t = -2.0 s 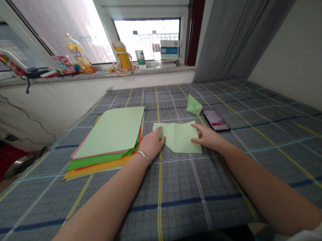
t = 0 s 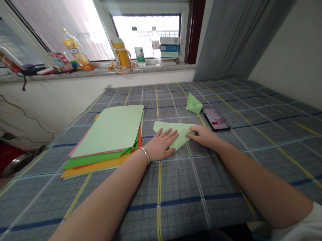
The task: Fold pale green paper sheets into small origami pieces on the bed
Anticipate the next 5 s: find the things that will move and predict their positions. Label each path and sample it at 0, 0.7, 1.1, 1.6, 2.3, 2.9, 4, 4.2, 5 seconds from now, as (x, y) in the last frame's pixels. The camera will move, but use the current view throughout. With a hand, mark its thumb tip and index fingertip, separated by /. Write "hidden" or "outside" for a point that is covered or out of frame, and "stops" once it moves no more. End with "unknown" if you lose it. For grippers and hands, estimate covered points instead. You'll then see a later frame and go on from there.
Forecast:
left hand: (175, 150)/(179, 135) (174, 142)/(180, 136) (174, 147)/(177, 135) (173, 146)/(175, 135) (174, 145)/(177, 135) (173, 148)/(176, 135) (173, 146)/(175, 133) (173, 145)/(176, 135) (176, 145)/(179, 135)
right hand: (186, 135)/(188, 136) (186, 137)/(189, 140) (184, 136)/(186, 137) (182, 135)/(186, 134) (183, 135)/(186, 133) (183, 136)/(186, 139) (181, 136)/(187, 137) (181, 135)/(187, 136) (181, 136)/(181, 130)

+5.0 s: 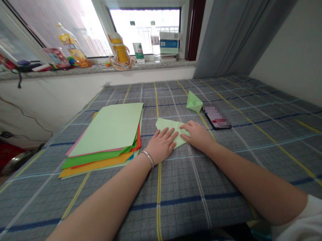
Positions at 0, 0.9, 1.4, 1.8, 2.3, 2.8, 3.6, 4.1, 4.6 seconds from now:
left hand: (176, 144)/(179, 133) (177, 144)/(178, 133) (176, 148)/(177, 133) (173, 149)/(175, 132) (173, 149)/(179, 137) (173, 149)/(179, 136) (164, 153)/(176, 139) (176, 142)/(173, 141) (174, 153)/(173, 146)
right hand: (181, 134)/(181, 129) (178, 141)/(178, 132) (180, 144)/(179, 131) (185, 142)/(182, 130) (191, 138)/(191, 132) (202, 135)/(199, 137) (186, 143)/(179, 142) (185, 136)/(184, 138) (185, 142)/(182, 144)

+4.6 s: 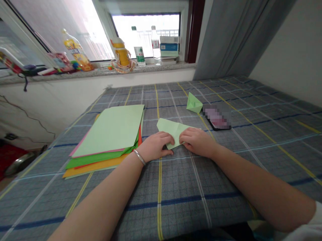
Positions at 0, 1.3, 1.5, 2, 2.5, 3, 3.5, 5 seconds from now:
left hand: (174, 154)/(174, 146) (168, 146)/(173, 138) (168, 149)/(172, 138) (172, 145)/(173, 138) (174, 147)/(173, 138) (171, 150)/(173, 139) (169, 145)/(173, 138) (168, 150)/(172, 140)
right hand: (185, 142)/(182, 145) (183, 136)/(184, 135) stops

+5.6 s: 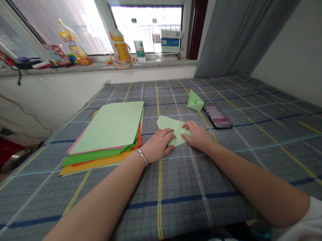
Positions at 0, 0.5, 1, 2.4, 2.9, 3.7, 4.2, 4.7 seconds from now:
pale green folded paper sheet: (178, 131) (177, 129) (177, 129) (176, 127) (176, 123) (177, 125) (176, 128) (176, 128)
left hand: (173, 147)/(176, 138) (174, 147)/(173, 144) (174, 144)/(171, 142) (170, 136)/(170, 137) (165, 131)/(165, 132) (170, 137)/(172, 136) (173, 139)/(172, 139) (173, 141)/(169, 141)
right hand: (183, 135)/(183, 128) (183, 145)/(179, 141) (180, 141)/(181, 142) (188, 133)/(186, 134) (202, 125)/(199, 124) (189, 131)/(186, 132) (182, 136)/(183, 137) (184, 136)/(184, 138)

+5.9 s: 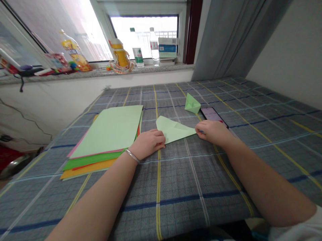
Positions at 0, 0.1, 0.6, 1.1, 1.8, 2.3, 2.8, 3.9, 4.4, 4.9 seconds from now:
pale green folded paper sheet: (174, 131) (174, 132) (174, 132) (179, 136) (180, 134) (175, 145) (177, 145) (177, 142) (176, 140) (176, 139)
left hand: (166, 146)/(162, 146) (166, 149)/(161, 147) (161, 137)/(163, 137) (166, 146)/(168, 137) (167, 142)/(168, 141) (161, 138)/(165, 136) (177, 161)/(174, 137) (175, 157)/(175, 138) (173, 155)/(174, 137) (174, 153)/(172, 143)
right hand: (199, 132)/(199, 134) (199, 133)/(198, 134) (190, 132)/(188, 125) (191, 133)/(188, 128) (195, 134)/(186, 130) (192, 133)/(182, 131) (189, 146)/(179, 134) (186, 151)/(180, 144) (186, 150)/(182, 145) unknown

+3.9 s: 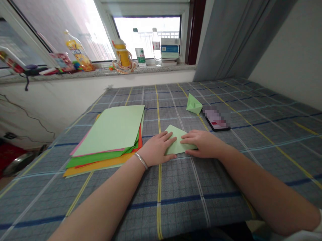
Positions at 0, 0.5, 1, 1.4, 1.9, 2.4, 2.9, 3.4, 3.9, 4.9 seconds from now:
left hand: (176, 157)/(177, 138) (175, 155)/(176, 137) (176, 153)/(174, 143) (179, 151)/(177, 143) (174, 145)/(174, 145) (174, 145)/(175, 144) (174, 144)/(173, 144) (165, 138)/(161, 140) (166, 136)/(166, 134) (176, 137)/(176, 130)

